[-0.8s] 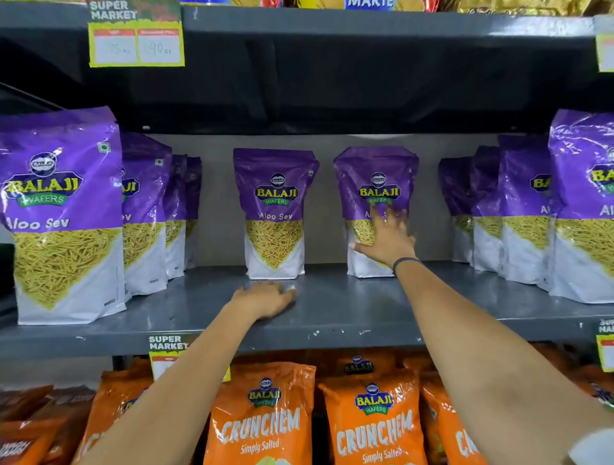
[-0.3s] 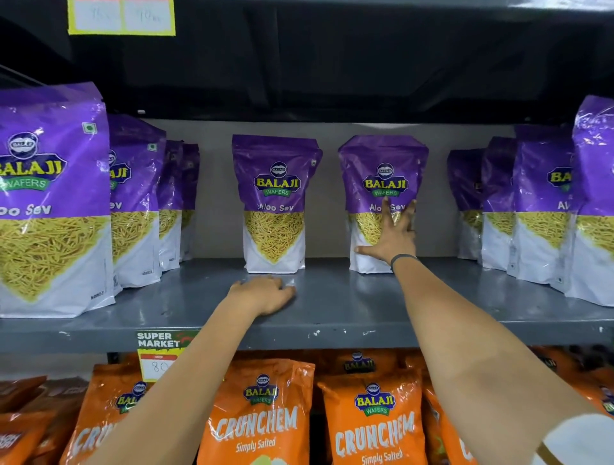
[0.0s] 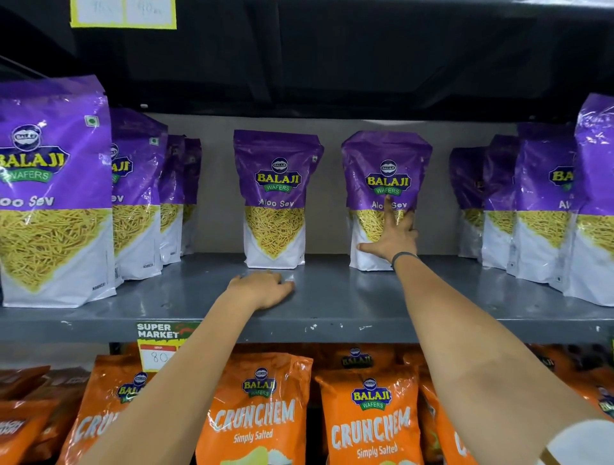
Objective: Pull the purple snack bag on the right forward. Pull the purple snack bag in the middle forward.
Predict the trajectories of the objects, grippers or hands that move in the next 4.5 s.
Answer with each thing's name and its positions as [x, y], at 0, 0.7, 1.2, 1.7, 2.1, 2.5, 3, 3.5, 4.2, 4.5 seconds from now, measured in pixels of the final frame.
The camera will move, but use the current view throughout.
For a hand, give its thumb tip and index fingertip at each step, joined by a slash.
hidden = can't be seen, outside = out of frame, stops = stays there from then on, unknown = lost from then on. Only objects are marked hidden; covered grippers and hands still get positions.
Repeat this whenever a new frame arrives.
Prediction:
purple Balaji Aloo Sev bag: [386, 199] [398, 200] [408, 199] [425, 198] [436, 197] stops
left hand: [291, 280]/[280, 281] [289, 279]/[277, 281] [289, 280]/[278, 281] [289, 279]/[279, 287] [290, 279]/[281, 283] [289, 280]/[280, 285] [288, 279]/[279, 281] [289, 279]/[279, 288] [222, 263]/[216, 263] [216, 277]/[217, 278]
right hand: [360, 245]/[390, 196] [369, 251]/[402, 197] [377, 257]/[415, 201] [386, 264]/[428, 208] [396, 269]/[442, 215] [393, 271]/[448, 224] [398, 273]/[449, 226] [399, 271]/[455, 226] [305, 217]/[318, 184] [250, 217]/[285, 181]

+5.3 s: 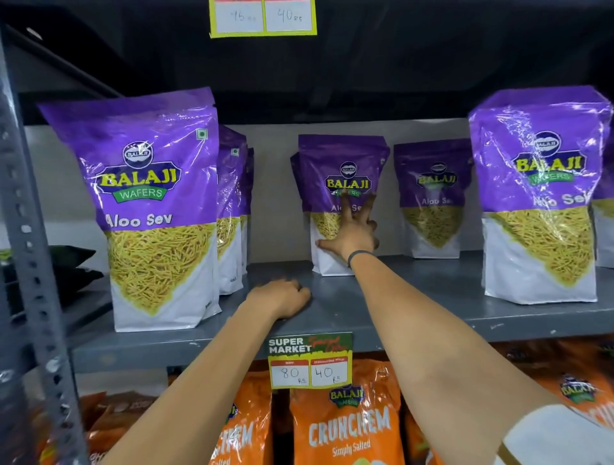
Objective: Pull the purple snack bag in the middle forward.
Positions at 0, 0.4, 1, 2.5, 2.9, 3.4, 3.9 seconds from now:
purple Balaji Aloo Sev bag: [342, 204] [346, 203] [354, 201] [380, 198] [380, 200] [376, 203] [372, 204]
right hand: [318, 243]/[345, 191] [320, 246]/[350, 190] [323, 251]/[357, 191] [339, 269]/[383, 185] [337, 267]/[386, 183] [340, 278]/[406, 208] [337, 276]/[392, 215]

